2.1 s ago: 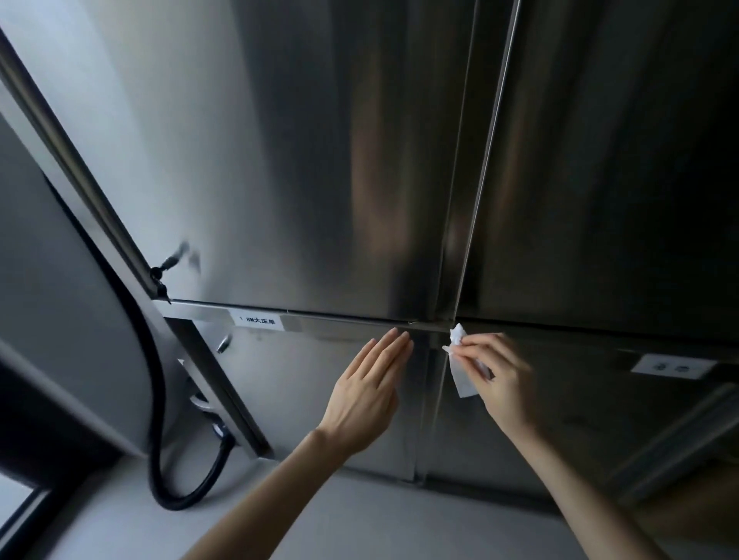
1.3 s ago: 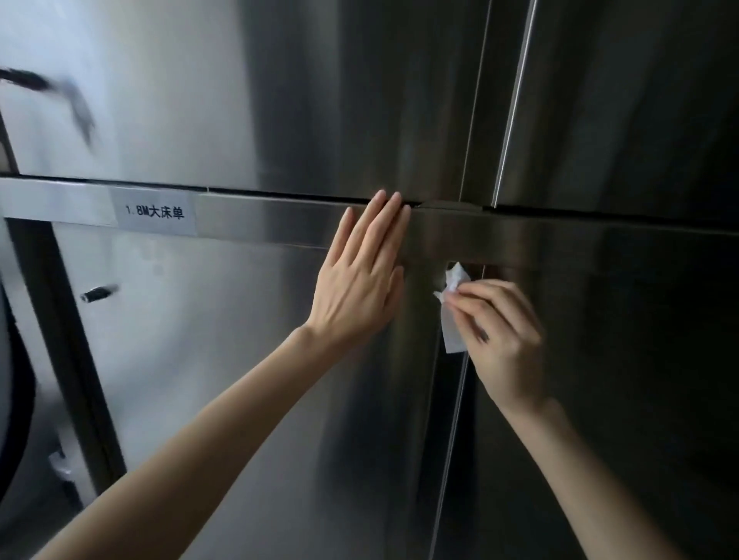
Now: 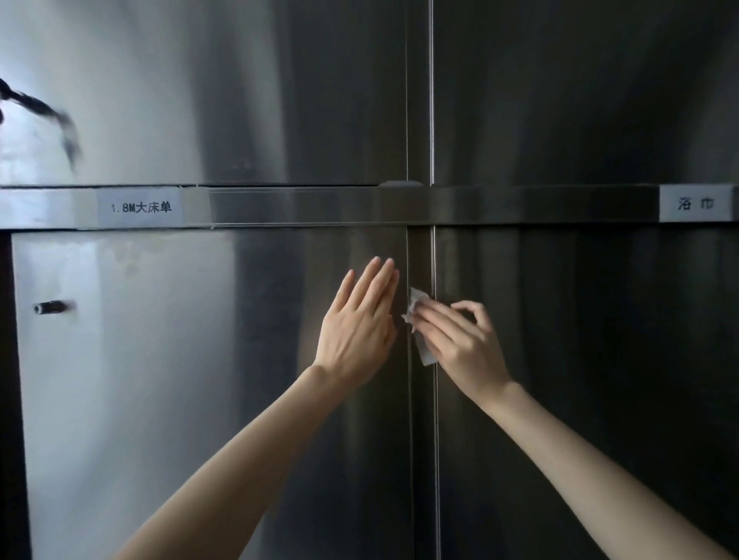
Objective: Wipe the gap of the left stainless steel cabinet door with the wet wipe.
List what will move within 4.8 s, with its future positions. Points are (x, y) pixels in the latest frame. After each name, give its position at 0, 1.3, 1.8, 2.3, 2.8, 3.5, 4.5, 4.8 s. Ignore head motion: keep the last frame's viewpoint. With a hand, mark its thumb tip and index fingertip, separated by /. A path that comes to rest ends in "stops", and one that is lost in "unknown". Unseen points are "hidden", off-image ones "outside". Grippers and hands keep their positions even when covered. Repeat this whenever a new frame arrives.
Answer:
white wet wipe: (420, 326) (419, 288) (422, 317) (419, 285) (415, 382) (414, 407) outside outside
left hand: (385, 316)/(389, 272) (385, 289)/(384, 247) (388, 295)/(385, 249) (384, 331)/(380, 283) (384, 331)/(378, 283) (377, 431)/(385, 384) (380, 466)/(384, 419) (385, 517)/(384, 471)
right hand: (427, 327)/(415, 316) (422, 282)/(417, 278) (423, 314)/(418, 306) (423, 275)/(420, 267) (414, 373)/(412, 363) (418, 406)/(417, 393) outside/(415, 554) outside

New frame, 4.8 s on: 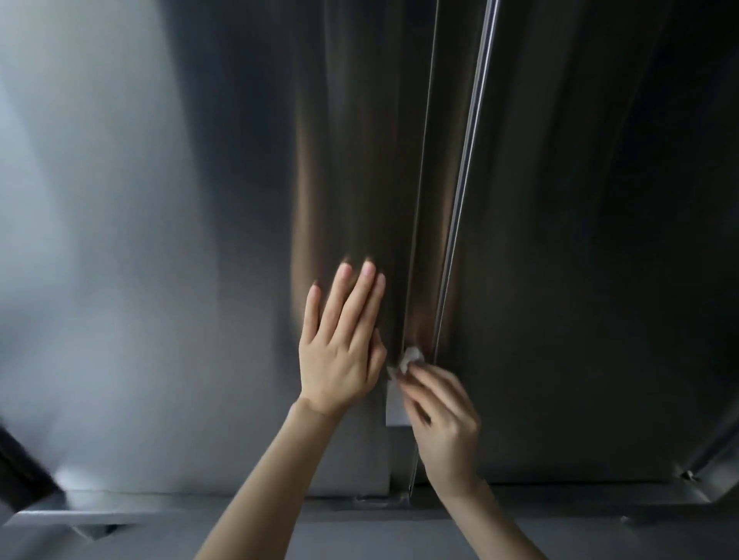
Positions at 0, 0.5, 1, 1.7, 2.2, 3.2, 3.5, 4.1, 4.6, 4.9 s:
white wet wipe: (401, 384) (397, 386) (394, 425) (391, 509) (407, 433) (430, 346) (436, 307) (474, 92) outside outside
left hand: (370, 323)/(372, 270) (360, 360)/(363, 318) (356, 413)/(366, 380) (353, 456)/(371, 414) (350, 488)/(367, 433) (350, 440)/(361, 382) (363, 414)/(360, 351) (393, 257)/(385, 180) (416, 205)/(413, 121) (415, 200)/(412, 124)
right hand: (406, 378)/(404, 367) (401, 389)/(402, 375) (397, 426)/(400, 412) (394, 491)/(391, 494) (411, 443)/(409, 433) (430, 339)/(430, 329) (435, 299)/(433, 288) (468, 73)/(472, 63) outside outside

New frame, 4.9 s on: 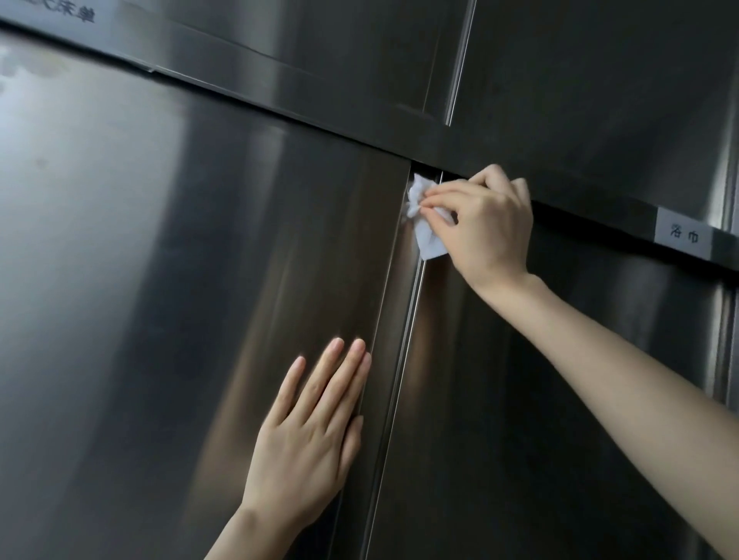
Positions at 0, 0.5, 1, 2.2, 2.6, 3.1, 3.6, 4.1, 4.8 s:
white wet wipe: (426, 217) (391, 371) outside outside outside outside (728, 313) (713, 312) (720, 305)
left hand: (354, 412)/(358, 353) (326, 431)/(332, 369) outside outside outside/(637, 537) (685, 448)/(682, 402) (670, 416)/(678, 376) (669, 416)/(678, 376) (668, 386)/(678, 347)
right hand: (426, 201)/(425, 197) (399, 363)/(392, 358) outside outside outside outside outside/(733, 309) (720, 320)/(718, 296) (730, 304)/(713, 300)

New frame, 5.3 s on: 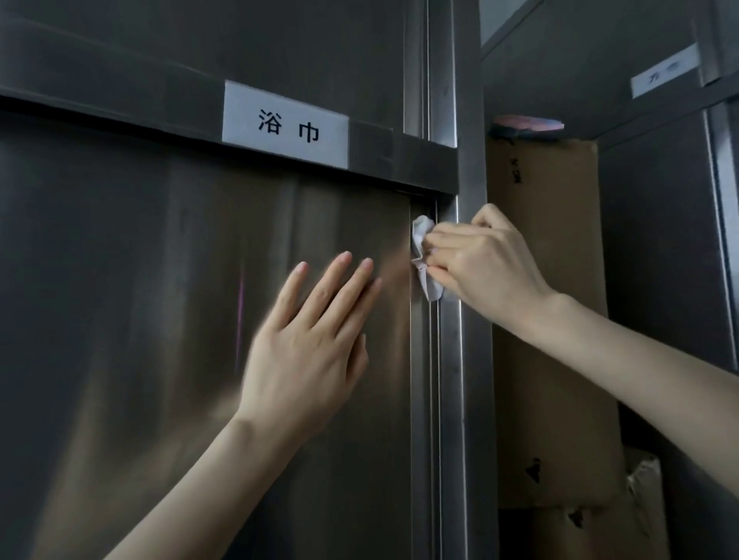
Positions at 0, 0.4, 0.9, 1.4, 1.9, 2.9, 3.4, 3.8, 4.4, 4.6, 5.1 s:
white wet wipe: (424, 257) (422, 281) (417, 333) (418, 474) outside outside outside outside outside outside outside
left hand: (354, 326)/(365, 274) (357, 328)/(365, 273) (353, 356)/(363, 299) (351, 502)/(355, 429) outside/(358, 543) outside outside outside outside outside outside
right hand: (425, 249)/(427, 259) (431, 288)/(432, 294) (420, 338)/(415, 344) (419, 481)/(416, 488) outside outside outside outside outside outside outside

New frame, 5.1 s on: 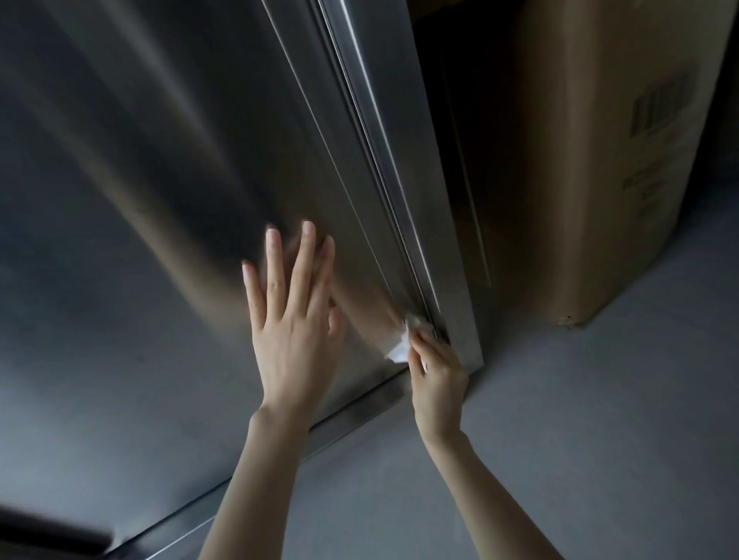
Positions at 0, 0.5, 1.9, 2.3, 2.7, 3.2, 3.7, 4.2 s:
white wet wipe: (405, 341) (367, 222) outside outside outside hidden hidden hidden
left hand: (313, 299)/(317, 233) (299, 306)/(309, 238) (175, 87)/outside outside outside unknown
right hand: (405, 348)/(408, 331) (390, 234)/(369, 221) outside outside outside unknown

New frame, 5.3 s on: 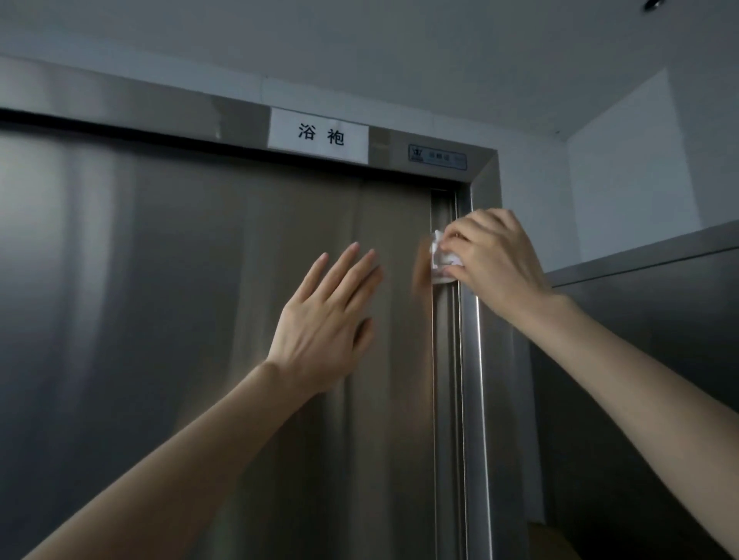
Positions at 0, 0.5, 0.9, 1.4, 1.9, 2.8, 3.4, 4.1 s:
white wet wipe: (442, 257) (436, 251) (421, 272) outside outside outside outside outside
left hand: (366, 319)/(371, 270) (371, 306)/(375, 259) (353, 310)/(358, 259) outside/(288, 559) outside outside outside outside
right hand: (450, 267)/(450, 247) (450, 253)/(446, 262) (438, 283)/(434, 285) outside outside outside outside outside

